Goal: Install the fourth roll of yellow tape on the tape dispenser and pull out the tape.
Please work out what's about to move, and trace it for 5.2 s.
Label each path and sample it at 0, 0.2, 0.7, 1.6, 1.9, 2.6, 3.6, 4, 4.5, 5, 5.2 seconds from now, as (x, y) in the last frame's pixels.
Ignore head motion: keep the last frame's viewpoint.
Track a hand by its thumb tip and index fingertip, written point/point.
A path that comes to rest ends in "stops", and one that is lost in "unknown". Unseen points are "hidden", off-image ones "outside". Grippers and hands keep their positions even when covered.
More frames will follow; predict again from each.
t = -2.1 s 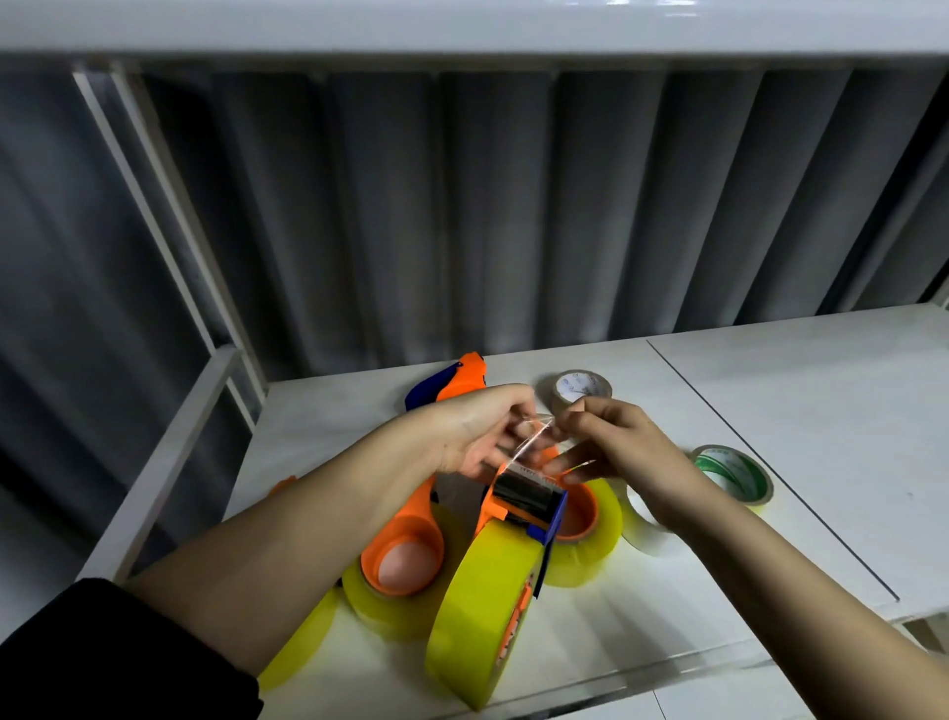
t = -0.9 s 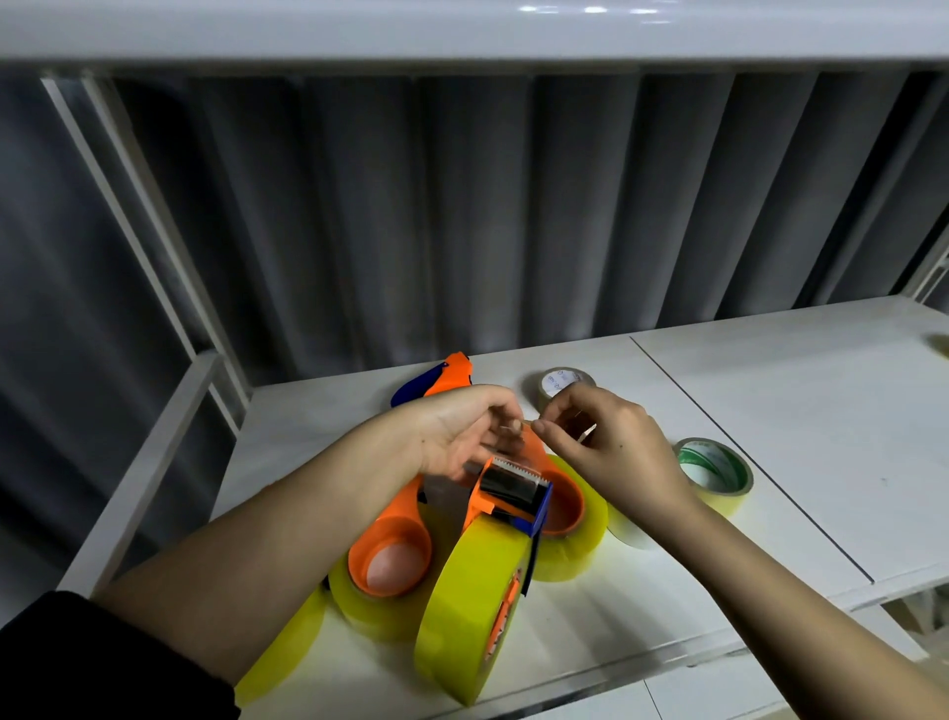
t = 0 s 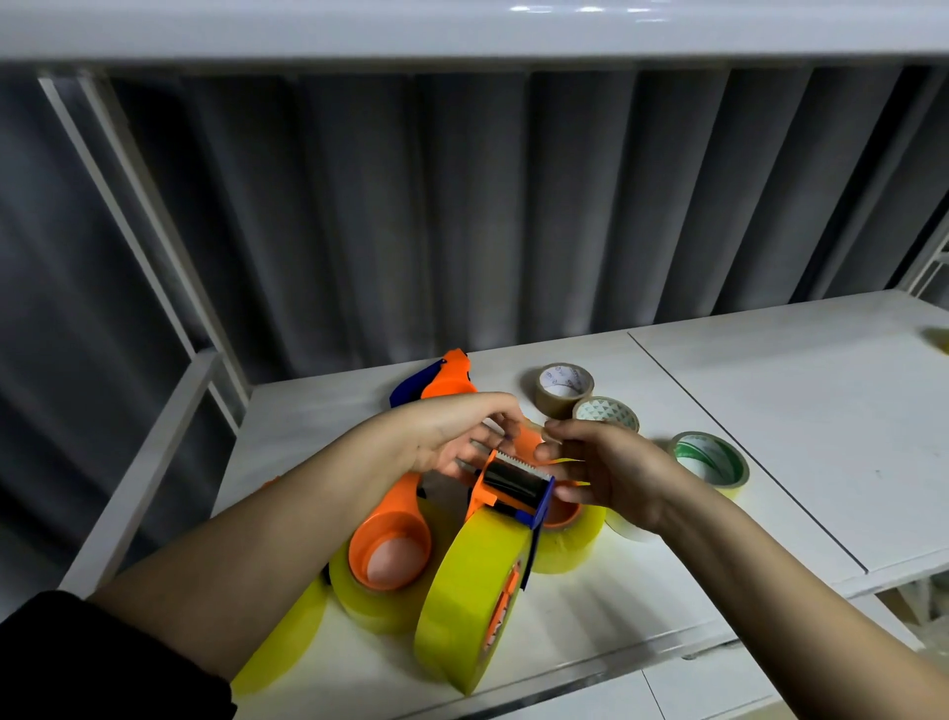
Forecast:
left hand: (523, 421)/(522, 437) (525, 414)/(523, 437) (524, 431)/(519, 441) (509, 425)/(526, 437) (501, 411)/(519, 459) (492, 410)/(516, 452) (484, 437)/(493, 456) (462, 445)/(505, 465) (482, 524)/(473, 511) (484, 573)/(489, 553) (486, 571)/(493, 559)
right hand: (541, 425)/(534, 433) (542, 425)/(533, 431) (526, 431)/(543, 443) (529, 458)/(527, 469) (536, 456)/(527, 472) (531, 459)/(524, 472) (537, 503)/(513, 476) (520, 515)/(507, 485) (521, 513)/(513, 475) (527, 500)/(500, 475) (528, 496)/(501, 478)

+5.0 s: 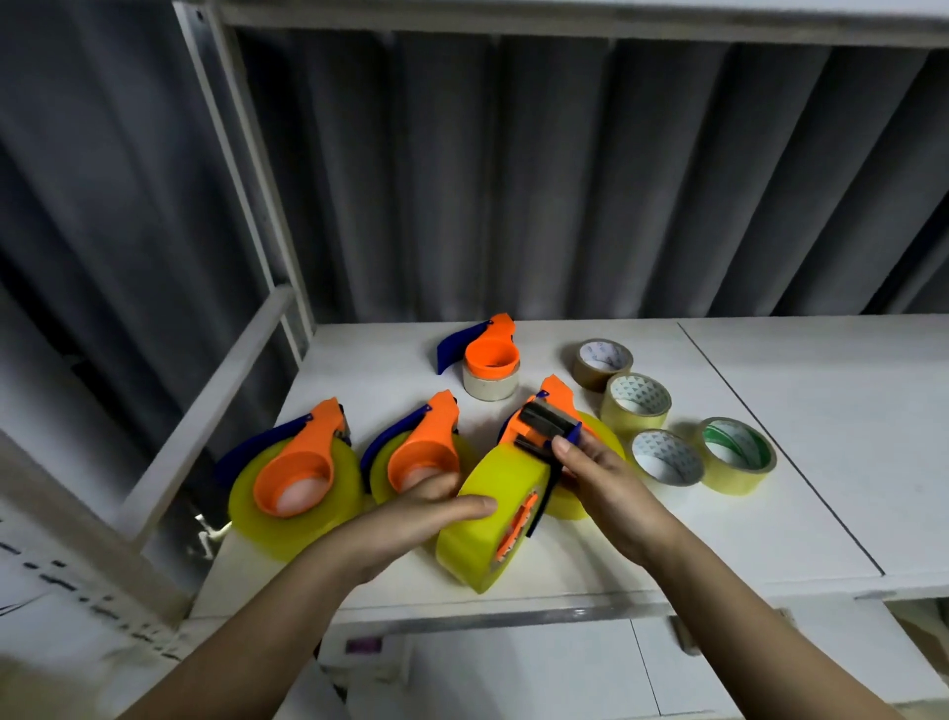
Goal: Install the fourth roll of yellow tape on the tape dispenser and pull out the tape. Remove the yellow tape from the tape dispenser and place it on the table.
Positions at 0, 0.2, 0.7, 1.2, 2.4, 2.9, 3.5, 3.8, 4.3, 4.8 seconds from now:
orange and blue dispenser with yellow tape: (503, 494) (504, 494) (521, 391) (409, 294) (337, 353) (338, 361) stops
orange and blue tape dispenser: (488, 350) (488, 350) (488, 350) (488, 350) (488, 350) (488, 350) (488, 341) (490, 338) (504, 317) (517, 339)
thin pale yellow tape roll: (491, 382) (491, 382) (491, 382) (491, 382) (491, 382) hidden hidden hidden (541, 310) (549, 342)
left hand: (503, 492)/(509, 481) (505, 490)/(512, 484) (530, 426)/(537, 374) (444, 345)/(428, 318) (358, 373)/(358, 367) (371, 364)/(359, 345) (505, 374)/(497, 357) (500, 361)/(500, 342) (536, 298)/(535, 292) (506, 304)/(554, 322)
right hand: (550, 440)/(529, 419) (552, 436)/(529, 421) (566, 311)/(521, 347) (426, 297)/(439, 315) (373, 355)/(362, 367) (408, 345)/(396, 354) (532, 357)/(537, 348) (540, 362)/(542, 357) (542, 297)/(535, 290) (547, 343)/(550, 305)

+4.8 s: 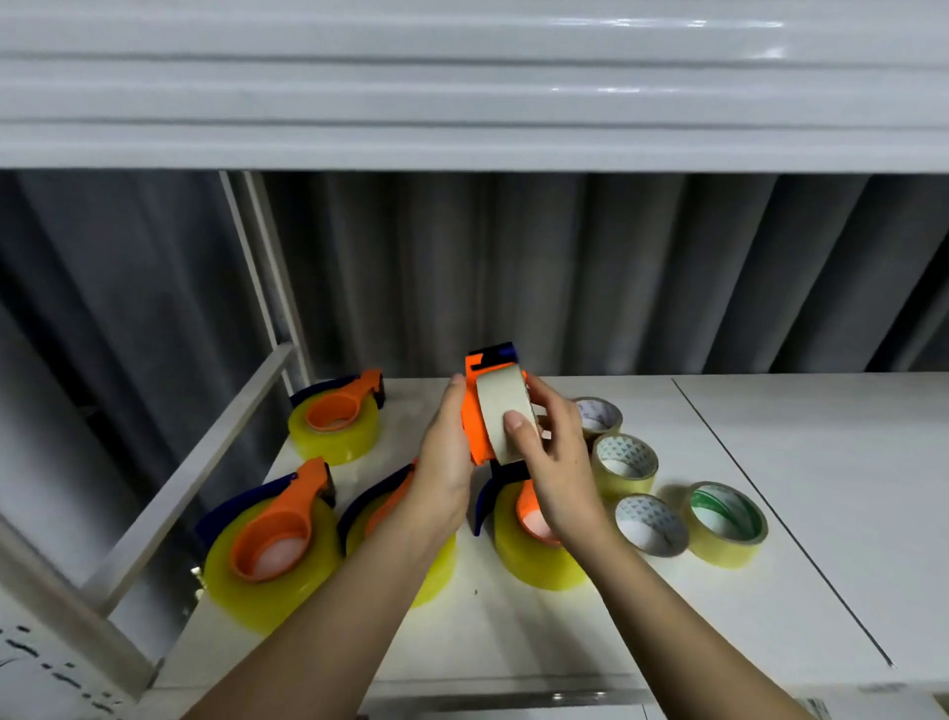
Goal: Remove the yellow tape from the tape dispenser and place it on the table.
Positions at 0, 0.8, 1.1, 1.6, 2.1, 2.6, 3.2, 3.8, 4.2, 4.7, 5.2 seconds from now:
orange and blue tape dispenser: (483, 407) (490, 395) (473, 398) (490, 388) (595, 392) (608, 396) (571, 376) (494, 392) (487, 415) (488, 414) (494, 419)
thin pale yellow tape roll: (507, 413) (506, 401) (504, 399) (619, 390) (688, 424) (676, 453) stops
left hand: (474, 372)/(518, 391) (474, 364)/(495, 364) (457, 354)/(481, 364) (473, 335)/(489, 354) (575, 361)/(605, 373) (587, 362)/(622, 370) (551, 342)/(573, 356) (483, 378)/(490, 376) (471, 414)/(474, 409) (474, 416)/(469, 409) (519, 377)/(508, 360)
right hand: (511, 412)/(520, 372) (507, 396)/(524, 351) (494, 399)/(531, 354) (586, 392)/(632, 360) (666, 425)/(692, 388) (657, 458)/(667, 438) (593, 335)/(586, 360) (507, 375)/(506, 375) (500, 408)/(501, 412) (504, 411)/(509, 414) (589, 386)/(597, 372)

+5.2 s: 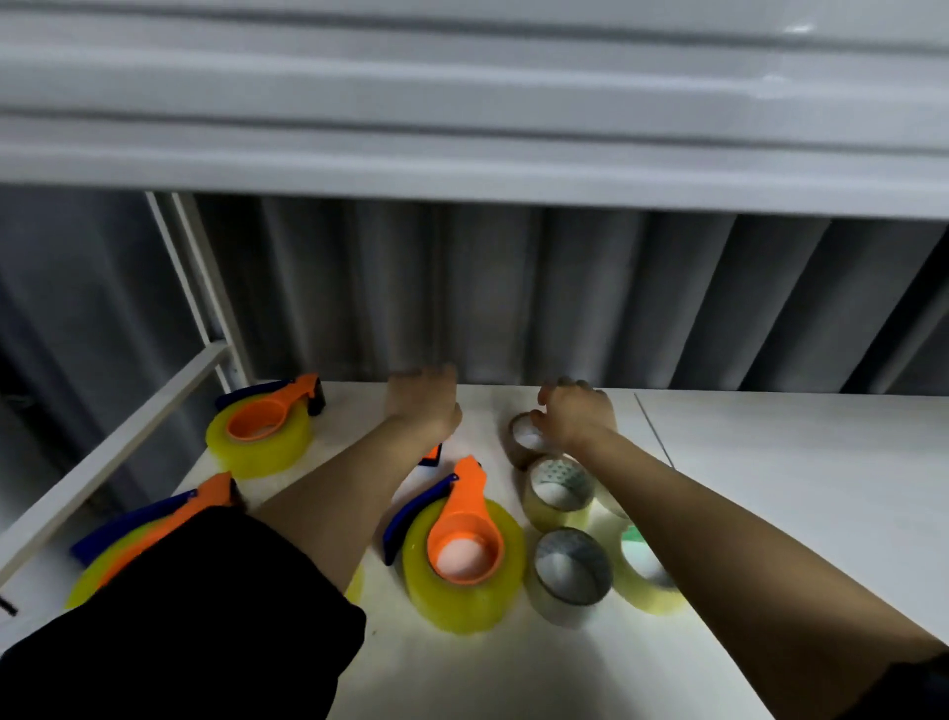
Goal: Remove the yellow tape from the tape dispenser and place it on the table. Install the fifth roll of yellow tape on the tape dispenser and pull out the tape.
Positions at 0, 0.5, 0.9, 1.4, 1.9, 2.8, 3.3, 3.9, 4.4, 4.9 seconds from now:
left hand: (452, 392)/(444, 372) (604, 433)/(595, 399) (711, 438)/(692, 407) (844, 452)/(812, 427) outside/(911, 457) outside outside outside outside outside
right hand: (529, 404)/(542, 388) (671, 443)/(691, 423) (784, 455)/(793, 436) (898, 459)/(893, 439) outside outside outside outside outside outside

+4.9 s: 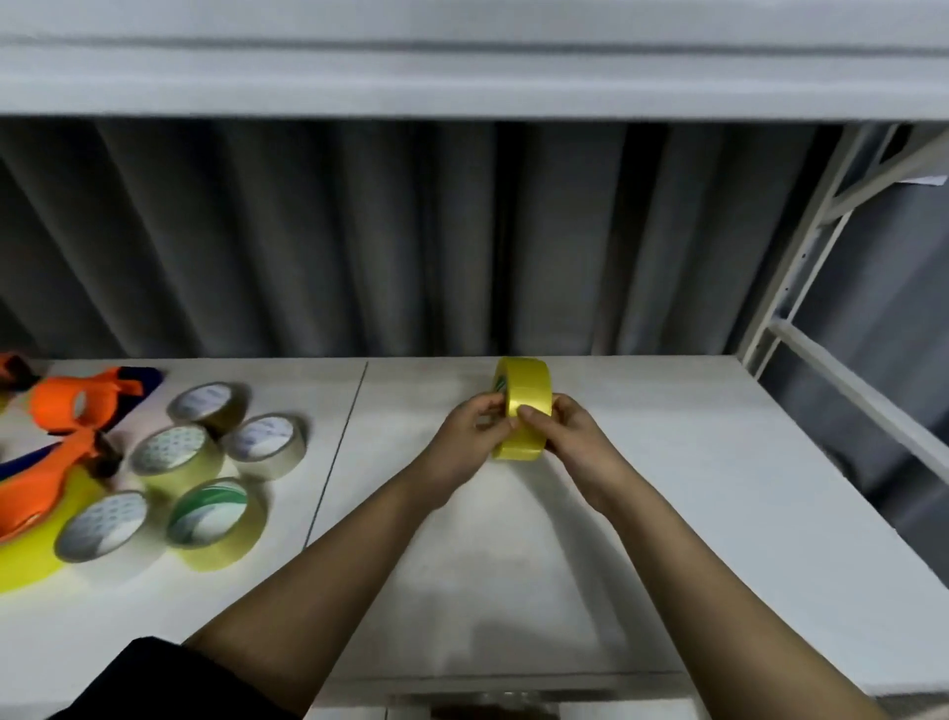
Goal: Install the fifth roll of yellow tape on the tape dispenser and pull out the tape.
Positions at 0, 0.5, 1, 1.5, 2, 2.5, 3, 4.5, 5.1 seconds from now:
orange and blue tape dispenser: (83, 399) (83, 399) (83, 399) (83, 399) (83, 399) (87, 403) (19, 346) outside outside
yellow tape roll with green core: (522, 407) (446, 417) (276, 387) (90, 392) (65, 396) (14, 377) outside outside outside
left hand: (515, 416)/(517, 398) (394, 411)/(406, 404) (150, 391)/(162, 403) outside outside (25, 402)/outside outside outside outside
right hand: (520, 406)/(520, 402) (435, 403)/(435, 398) (250, 372)/(260, 370) (49, 373)/(65, 375) (15, 375)/(47, 377) outside outside outside outside

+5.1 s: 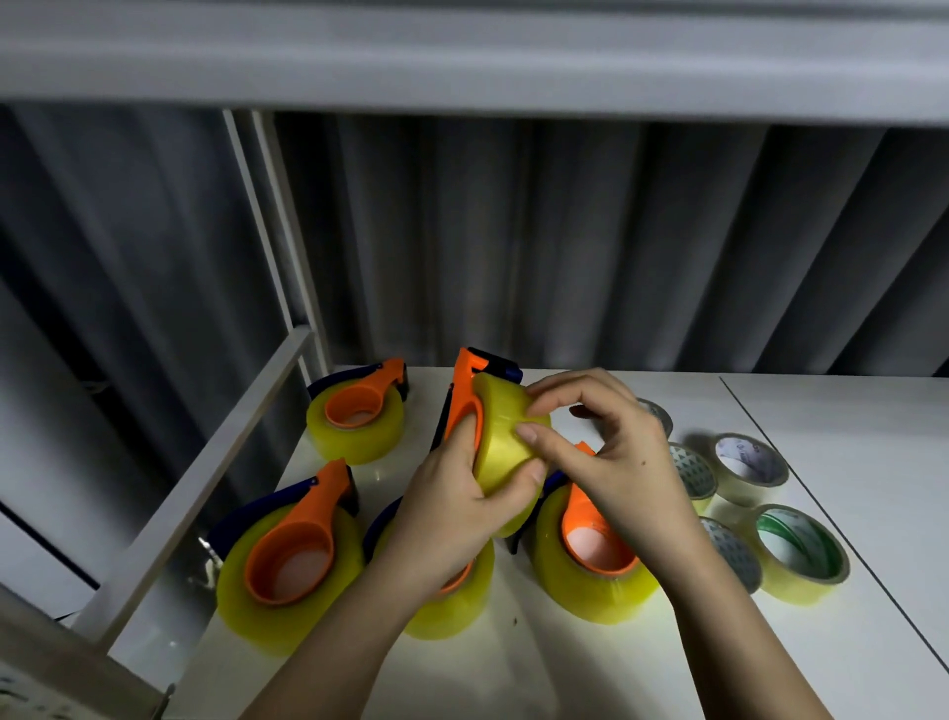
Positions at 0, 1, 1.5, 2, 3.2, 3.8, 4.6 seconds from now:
orange and blue tape dispenser: (469, 408) (504, 434) (520, 430) (509, 437) (499, 457) (493, 455) (498, 444)
yellow tape roll with green core: (507, 451) (518, 485) (521, 494) (495, 513) (453, 537) (449, 520) (453, 497)
left hand: (543, 463)/(527, 415) (545, 498)/(546, 465) (538, 509)/(552, 473) (505, 541)/(528, 481) (488, 467)/(473, 487) (476, 461)/(445, 424) (481, 514)/(476, 431)
right hand: (518, 426)/(528, 420) (573, 366)/(583, 377) (580, 347)/(589, 356) (567, 371)/(573, 379) (536, 374)/(553, 386) (554, 381)/(556, 401) (562, 389)/(575, 403)

